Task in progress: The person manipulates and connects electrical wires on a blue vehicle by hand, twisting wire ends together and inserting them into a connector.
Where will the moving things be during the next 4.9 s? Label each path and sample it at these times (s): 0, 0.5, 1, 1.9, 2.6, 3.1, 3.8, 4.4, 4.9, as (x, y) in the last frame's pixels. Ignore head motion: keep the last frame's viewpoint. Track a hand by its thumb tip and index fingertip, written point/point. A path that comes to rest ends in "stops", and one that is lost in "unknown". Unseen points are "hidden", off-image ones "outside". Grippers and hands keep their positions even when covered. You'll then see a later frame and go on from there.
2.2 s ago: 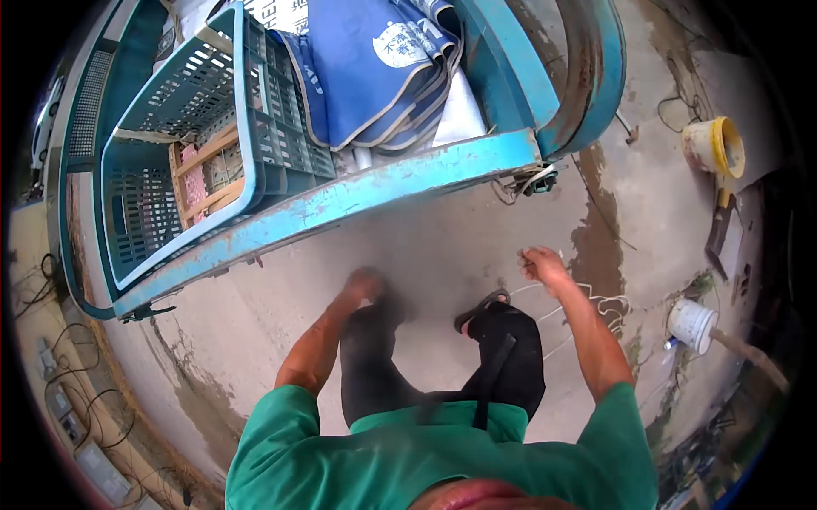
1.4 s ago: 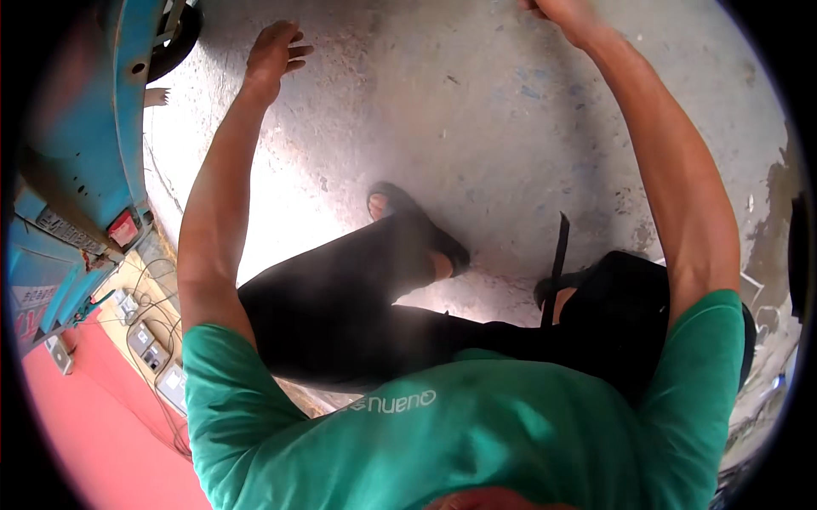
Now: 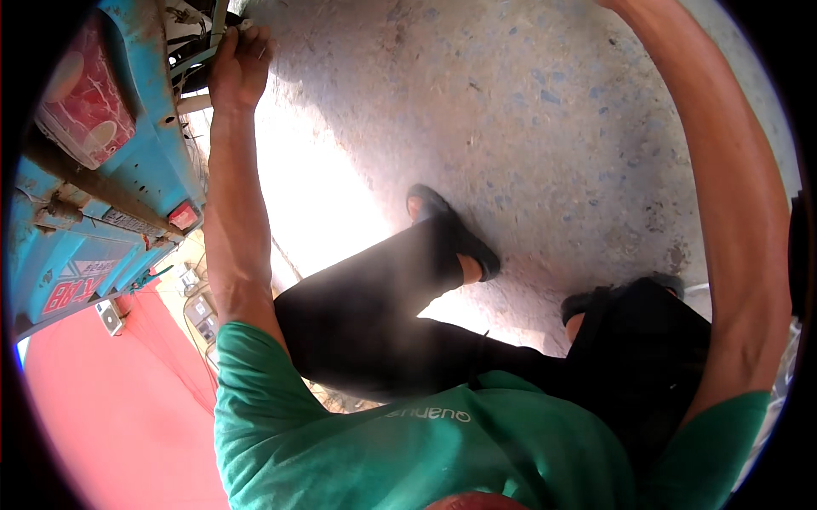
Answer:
dusty wiring harness with connectors: (240, 24) (228, 52) (229, 39) (165, 41) stops
left hand: (229, 34)/(241, 30) (238, 51)/(247, 48) (249, 41)/(263, 39) outside unknown
right hand: outside outside outside (708, 36)/(693, 5) (712, 40)/(699, 10) (711, 41)/(699, 12) (710, 42)/(698, 14) (706, 33)/(694, 6) (704, 31)/(689, 0)

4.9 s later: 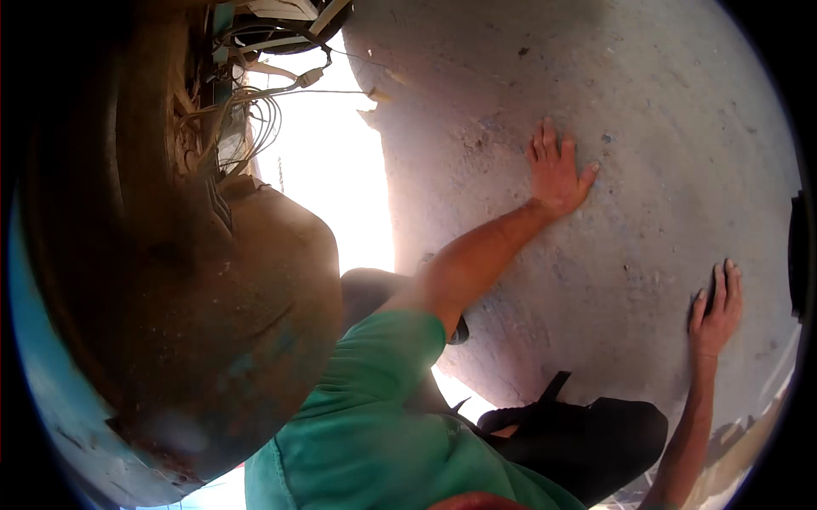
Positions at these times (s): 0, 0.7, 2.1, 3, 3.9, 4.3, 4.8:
dusty wiring harness with connectors: (274, 94) hidden (278, 86) (264, 102) (215, 189) stops
left hand: (595, 168)/(571, 128) (522, 206)/(525, 175) (407, 202)/(423, 191) (454, 268)/(455, 251) (458, 283)/(452, 251) (468, 274)/(459, 241) (466, 287)/(455, 249)
right hand: (713, 293)/(724, 268) (711, 291)/(726, 267) (309, 82)/(324, 75) (301, 65)/(303, 78) (187, 147)/(191, 153) (187, 144)/(193, 152) (211, 173)/(175, 166)

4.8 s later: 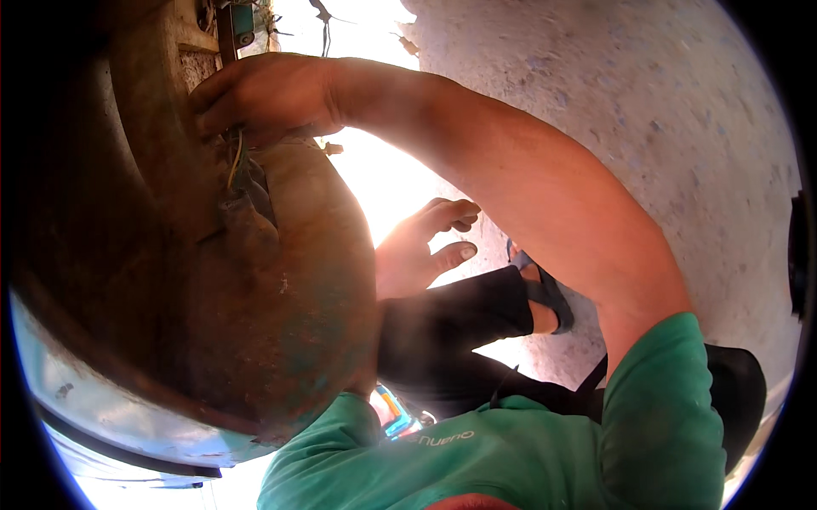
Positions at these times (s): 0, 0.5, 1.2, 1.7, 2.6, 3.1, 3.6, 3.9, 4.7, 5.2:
dusty wiring harness with connectors: (239, 147) (244, 135) (239, 137) (237, 143) (252, 138) (244, 135) (251, 143) (256, 135) (310, 91) (306, 111)
left hand: (476, 250)/(473, 207) (476, 256)/(470, 210) (473, 261)/(476, 210) (482, 263)/(480, 218) (481, 266)/(477, 228) (481, 257)/(482, 215) (477, 257)/(478, 213) (479, 255)/(486, 205) (484, 259)/(486, 210) (494, 244)/(493, 189)
right hand: (234, 148)/(195, 144) (190, 83)/(190, 114) (183, 111)/(192, 124) (194, 116)/(201, 126) (223, 98)/(216, 110) (203, 106)/(200, 118) (214, 135)/(206, 129) (223, 137)/(210, 129) (293, 73)/(304, 70) (322, 98)/(335, 94)

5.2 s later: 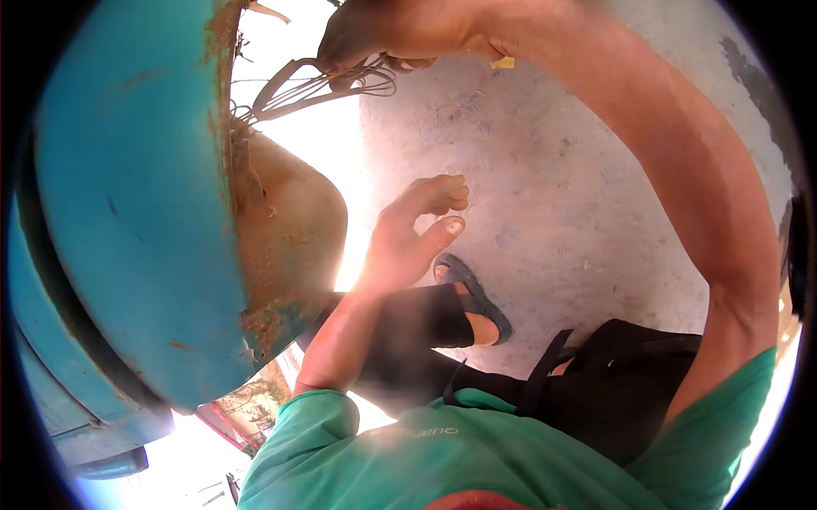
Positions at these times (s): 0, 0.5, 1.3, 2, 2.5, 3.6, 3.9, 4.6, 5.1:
dusty wiring harness with connectors: (322, 82) (336, 68) (371, 58) (397, 76) (398, 71) (396, 68) (388, 64) (393, 69) (390, 77)
left hand: (454, 220)/(448, 181) (348, 101)/(356, 73) (407, 133)/(427, 120) (442, 160)/(458, 154) (444, 159)/(460, 150) (443, 158)/(459, 152) (439, 155)/(453, 150) (436, 149)/(449, 150) (435, 160)/(449, 156)
right hand: (344, 71)/(346, 76) (399, 45)/(397, 48) (501, 97)/(496, 88) (494, 140)/(496, 136) (502, 137)/(501, 133) (480, 140)/(483, 132) (480, 128)/(484, 121) (504, 115)/(506, 111) (480, 136)/(486, 130)

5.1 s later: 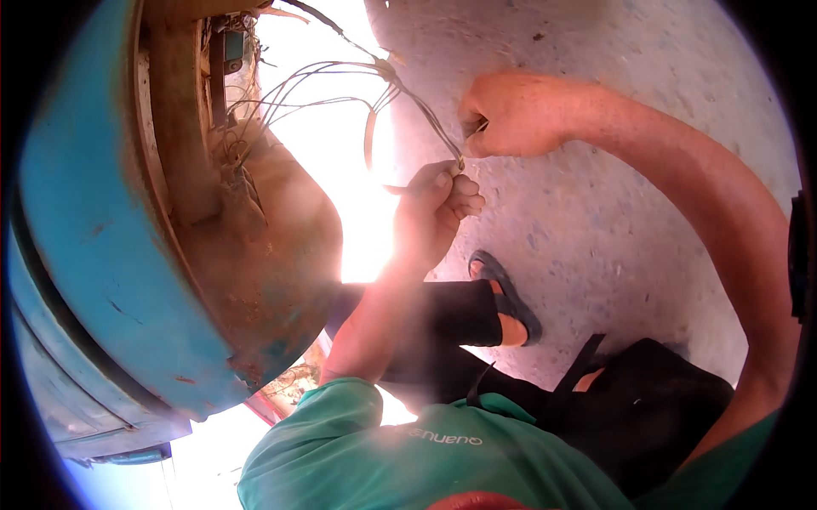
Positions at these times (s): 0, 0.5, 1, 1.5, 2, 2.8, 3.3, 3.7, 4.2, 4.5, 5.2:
dusty wiring harness with connectors: (383, 92) (386, 97) (381, 104) (379, 106) (378, 102) (379, 94) (379, 91) (373, 95) (370, 92) (368, 86) (369, 78)
left hand: (442, 173)/(460, 166) (448, 176)/(463, 171) (433, 177)/(450, 167) (427, 174)/(442, 164) (430, 177)/(441, 167) (427, 177)/(439, 169) (431, 176)/(443, 167) (429, 182)/(440, 172) (424, 181)/(437, 172) (425, 180)/(438, 171) (430, 176)/(444, 158)
right hand: (483, 150)/(492, 139) (486, 149)/(487, 147) (480, 140)/(480, 143) (477, 149)/(483, 147) (472, 159)/(484, 156) (471, 152)/(486, 149) (472, 152)/(487, 147) (465, 157)/(481, 154) (459, 160)/(474, 154) (458, 161)/(474, 154) (489, 136)/(496, 131)

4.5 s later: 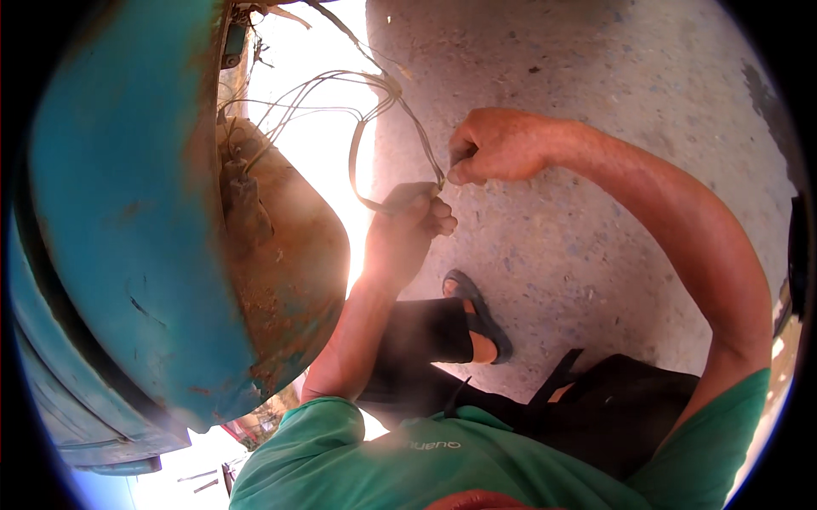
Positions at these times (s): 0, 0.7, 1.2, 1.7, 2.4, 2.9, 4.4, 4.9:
dusty wiring harness with connectors: (378, 97) (381, 90) (385, 93) (391, 95) (388, 92) (396, 121) (385, 115) (415, 79)
left hand: (421, 195)/(432, 188) (426, 192)/(439, 176) (430, 189)/(442, 173) (438, 192)/(445, 170) (397, 98)/(399, 96) (409, 55)/(399, 51) (368, 98)/(384, 107) (372, 77)/(383, 85)
right hand: (457, 180)/(471, 175) (489, 160)/(495, 156) (513, 145)/(517, 140) (525, 141)/(532, 137) (532, 149)/(546, 149) (513, 235)/(530, 230) (517, 171)/(524, 167) (598, 88)/(615, 100)

